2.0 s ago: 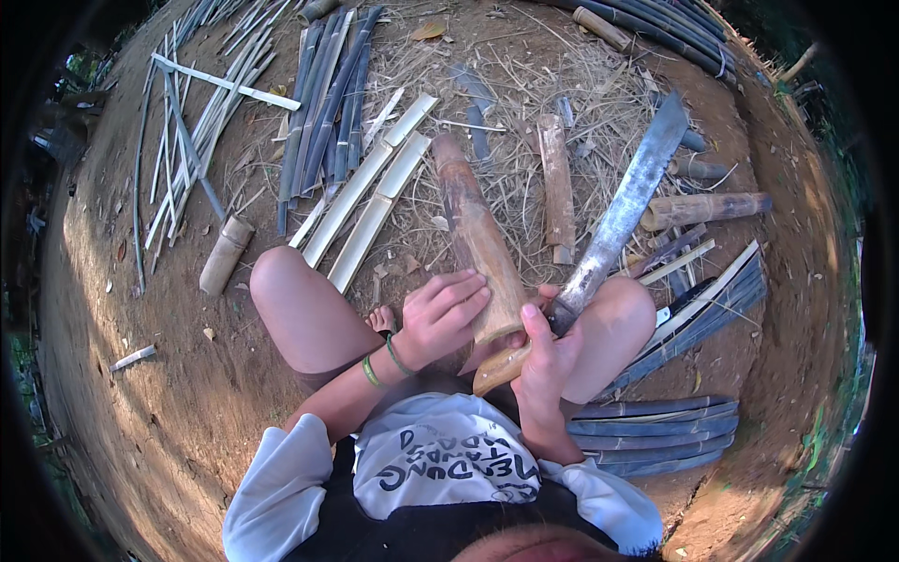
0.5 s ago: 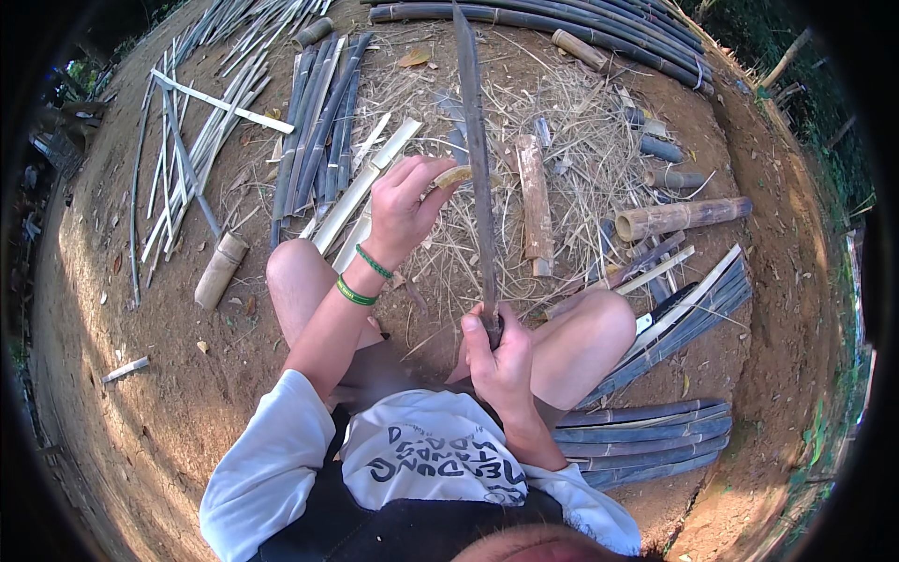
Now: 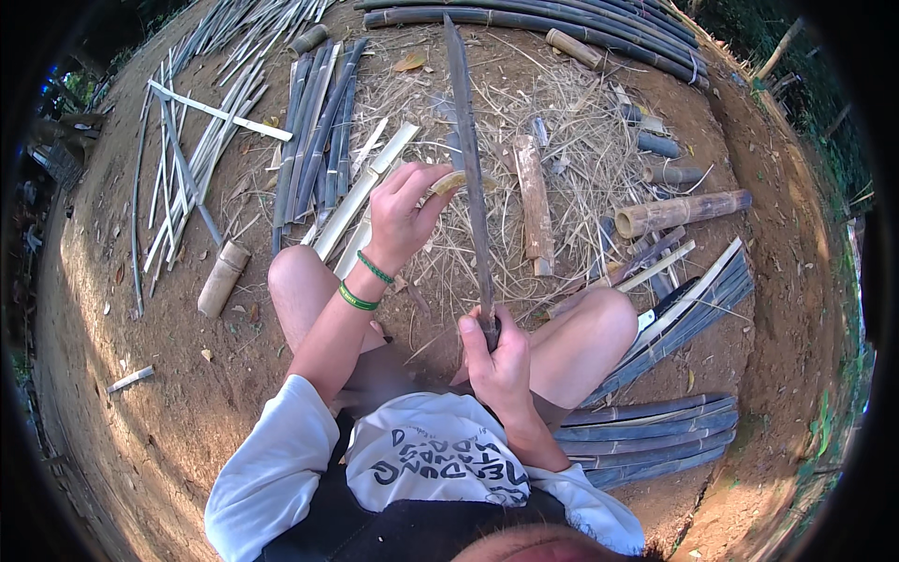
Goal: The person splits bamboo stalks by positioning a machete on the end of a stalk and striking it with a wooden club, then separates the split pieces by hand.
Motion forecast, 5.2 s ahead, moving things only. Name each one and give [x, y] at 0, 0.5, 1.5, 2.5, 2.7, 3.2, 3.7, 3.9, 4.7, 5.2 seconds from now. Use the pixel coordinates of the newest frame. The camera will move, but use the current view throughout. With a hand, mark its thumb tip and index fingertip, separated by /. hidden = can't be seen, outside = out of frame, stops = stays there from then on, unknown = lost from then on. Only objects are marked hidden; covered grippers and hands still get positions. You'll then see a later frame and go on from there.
machete with wooden handle: [476, 204] [455, 200] [461, 201] [471, 197] [458, 196] [485, 180] [484, 175] [455, 176] [480, 136] [501, 141]
brown-skinned bamboo slab: [448, 183] [450, 183] [467, 182] [460, 171] [460, 171] [478, 143] [487, 139] [458, 137] [463, 92] [483, 105]
left hand: [452, 190]/[449, 171] [447, 197]/[443, 165] [435, 202]/[451, 173] [577, 142]/[635, 73] unknown
right hand: [462, 319]/[467, 322] [453, 317]/[465, 321] [457, 316]/[468, 322] [461, 312]/[473, 326] [461, 308]/[474, 319] [477, 279]/[488, 293] [478, 272]/[491, 292] [462, 249]/[478, 269] [474, 213]/[493, 211] [504, 225]/[519, 237]

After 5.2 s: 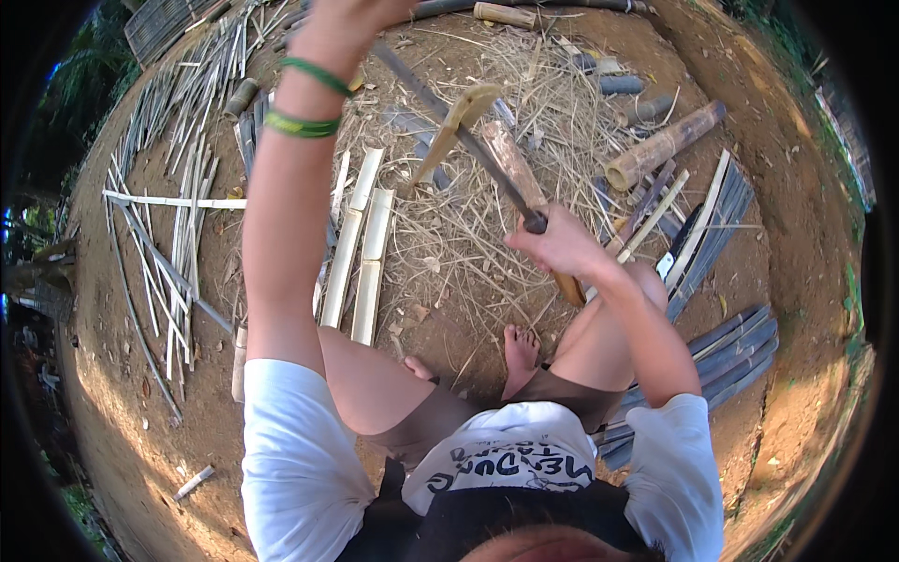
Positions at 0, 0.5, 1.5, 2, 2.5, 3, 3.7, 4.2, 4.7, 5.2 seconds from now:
machete with wooden handle: [478, 152] [481, 154] [320, 86] [337, 72] [377, 105] [380, 120] [428, 141] [435, 209] [449, 183] [445, 157]
wooden club: [520, 176] [520, 176] [516, 180] [541, 49] [500, 86] [479, 123] [517, 177] stops
brown-skinned bamboo slab: [452, 129] [445, 116] [361, 90] [380, 74] [404, 75] [397, 72] [400, 83] [382, 123] [398, 120] [417, 99]
left hand: outside [453, 53]/[454, 23] [280, 138]/[260, 158] [319, 112]/[291, 134] [362, 139]/[334, 154] [375, 146]/[348, 164] [386, 130]/[377, 133] [368, 63]/[347, 81] [391, 51]/[372, 71] [384, 34]/[369, 24]
right hand: [510, 238]/[528, 245] [497, 220]/[512, 232] [521, 230]/[550, 210] [538, 105]/[559, 83] [502, 114]/[516, 71] [489, 155]/[498, 122] [417, 159]/[425, 174] [432, 251]/[454, 253] [476, 240]/[481, 227] [482, 203]/[500, 207]

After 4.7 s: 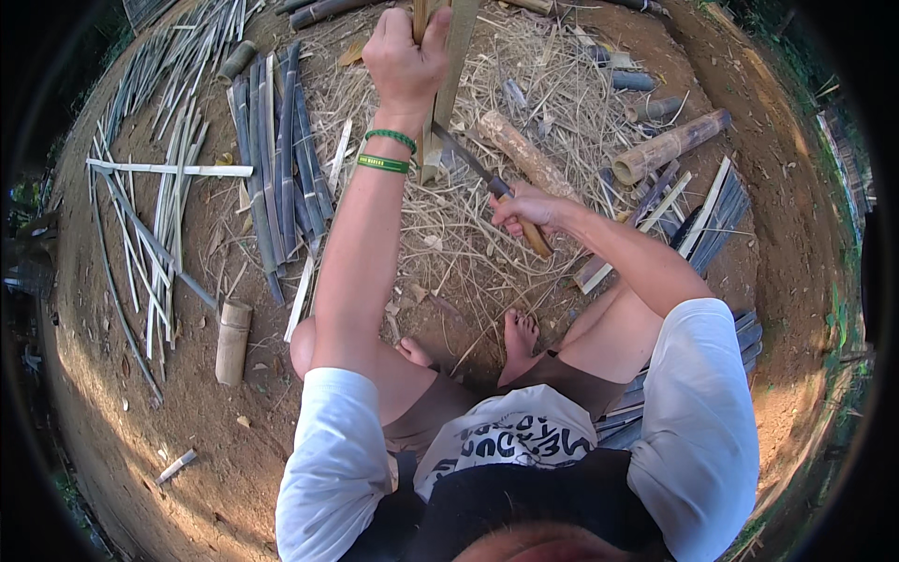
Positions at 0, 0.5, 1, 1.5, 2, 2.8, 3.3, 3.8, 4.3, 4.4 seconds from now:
machete with wooden handle: [471, 160] [468, 134] [463, 145] [391, 116] [365, 118] [401, 128] [442, 157] [444, 197] [454, 173] [451, 187]
wooden club: [534, 164] [534, 164] [534, 164] [534, 164] [526, 150] [493, 100] [531, 169] stops
brown-skinned bamboo slab: [438, 87] [456, 72] [427, 87] [398, 74] [375, 88] [415, 74] [451, 59] [441, 74] [394, 76] [390, 72]
left hand: [448, 12]/[416, 30] outside [406, 43]/[398, 34] [393, 150]/[379, 159] [347, 163]/[327, 161] [391, 166]/[371, 168] [422, 141]/[412, 160] [458, 6]/[424, 23] [398, 12]/[389, 28] [376, 17]/[373, 34]
right hand: [493, 222]/[500, 210] [503, 185]/[519, 191] [481, 180]/[510, 192] [482, 167]/[492, 160] [533, 185]/[547, 174] [490, 142]/[513, 120] [441, 162]/[439, 177] [429, 221]/[443, 230] [467, 235]/[472, 226] [465, 242]/[469, 233]

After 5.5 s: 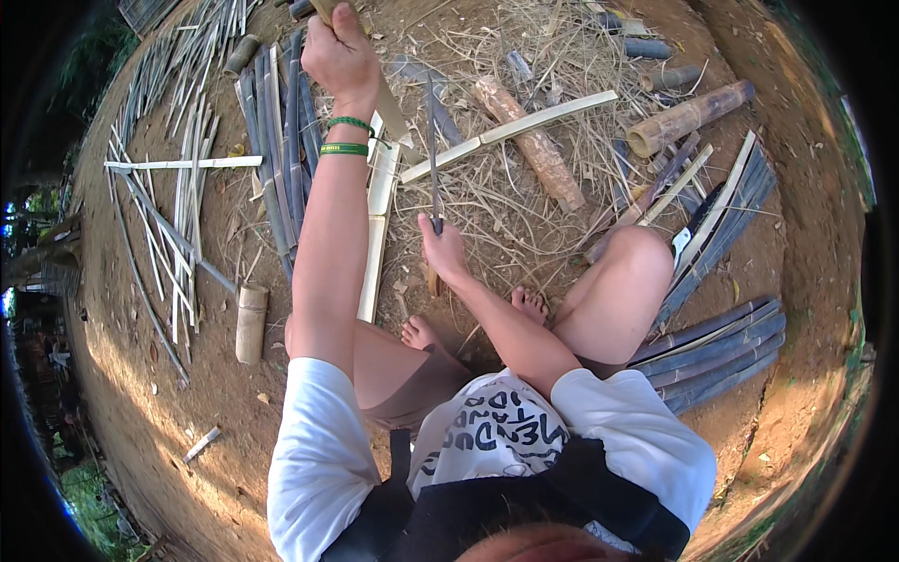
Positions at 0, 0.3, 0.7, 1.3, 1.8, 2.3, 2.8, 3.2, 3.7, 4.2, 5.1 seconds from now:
machete with wooden handle: [434, 183] [440, 208] [506, 137] [712, 119] [676, 103] [680, 94] [666, 95] [655, 83] [601, 69] [578, 69] [538, 41]
brown-skinned bamboo slab: [368, 73] [310, 41] [362, 56] [554, 114] [554, 132] [604, 113] [715, 164] [659, 221] stops
narrow split bamboo strip: [508, 132] [508, 132] [508, 132] [508, 132] [508, 132] [536, 104] [683, 151] [670, 234] stops
wide pale bamboo slab: [377, 225] [377, 225] [377, 225] [377, 225] [377, 225] [377, 225] [377, 225] [377, 225] [377, 225] [365, 250] [259, 170]
left hand: [339, 3]/[337, 28] outside outside [484, 123]/[451, 101] [493, 190]/[466, 162] [491, 187]/[474, 159] [616, 224]/[609, 190] [441, 188]/[412, 176] [377, 226]/[364, 229] [356, 337]/[351, 354] [231, 162]/[214, 167]
right hand: [422, 219]/[426, 244] [434, 242]/[441, 264] [474, 172]/[473, 199] [684, 119]/[676, 139] [652, 114]/[641, 133] [648, 113]/[642, 140] [639, 116]/[637, 141] [644, 132]/[648, 145] [611, 112]/[613, 131] [585, 105]/[586, 126] [530, 135]/[535, 145]

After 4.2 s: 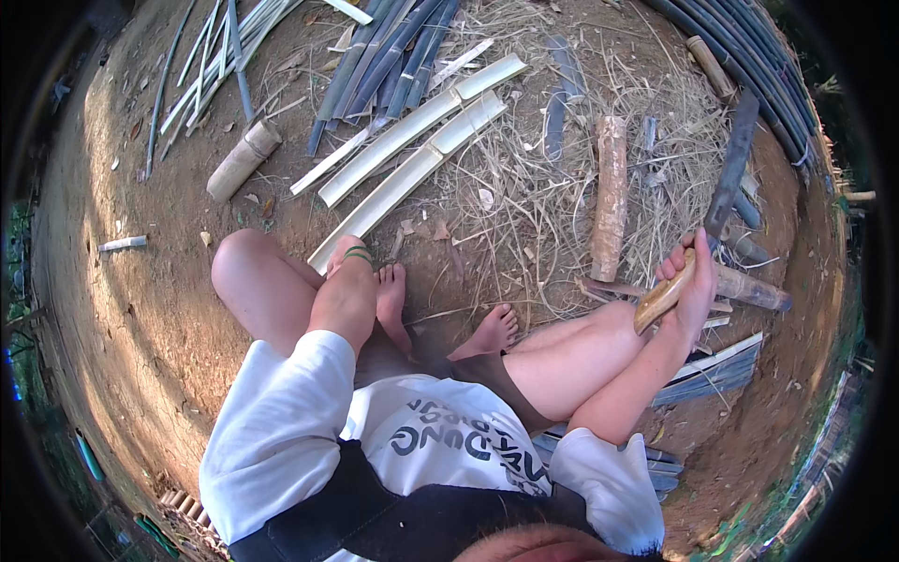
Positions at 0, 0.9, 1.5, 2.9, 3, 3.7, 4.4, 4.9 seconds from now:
machete with wooden handle: [722, 200] [734, 165] [628, 145] [579, 167] [579, 168] [575, 181] stops
wide pale bamboo slab: [407, 174] [437, 22] [590, 104] [605, 167] [605, 168] [590, 173] [623, 229] [623, 229]
left hand: [330, 242]/[315, 254] outside [560, 106]/[557, 73] [548, 151]/[587, 131] [549, 152]/[587, 133] [543, 168]/[575, 134] [609, 65]/outside [582, 150]/[600, 127]
right hand: [704, 229]/[689, 242] [667, 223]/[657, 229] [542, 300]/[532, 311] [537, 317]/[523, 331] [537, 318]/[523, 333] [534, 328]/[522, 349] [528, 322]/[522, 341] [534, 325]/[526, 342]

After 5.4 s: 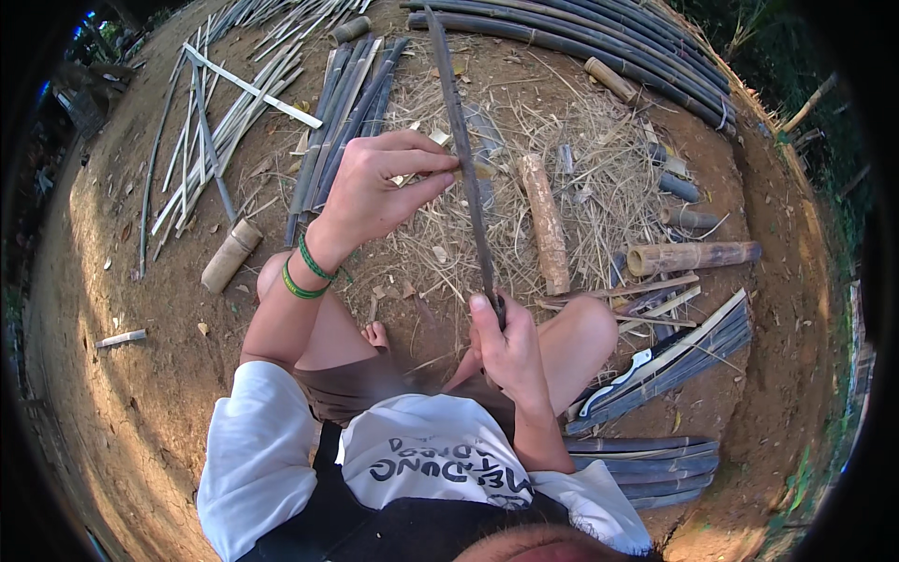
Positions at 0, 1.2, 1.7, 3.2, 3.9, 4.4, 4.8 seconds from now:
machete with wooden handle: [471, 190] [469, 185] [471, 192] [481, 176] [493, 170] [452, 157] [427, 88]
wide pale bamboo slab: [464, 171] [460, 161] [466, 154] [482, 109] [502, 105] [474, 85] [447, 65]
left hand: [447, 178]/[453, 161] [659, 17]/outside [511, 73]/[531, 47] [473, 92]/[471, 67] [492, 95]/[489, 76] [450, 92]/[424, 93] [406, 129]/[385, 136]
right hand: [471, 299]/[472, 314] [472, 288]/[482, 314] [473, 255]/[486, 288] [478, 222]/[491, 221] [490, 212]/[503, 213] [451, 173]/[428, 183] [514, 218]/[546, 214]

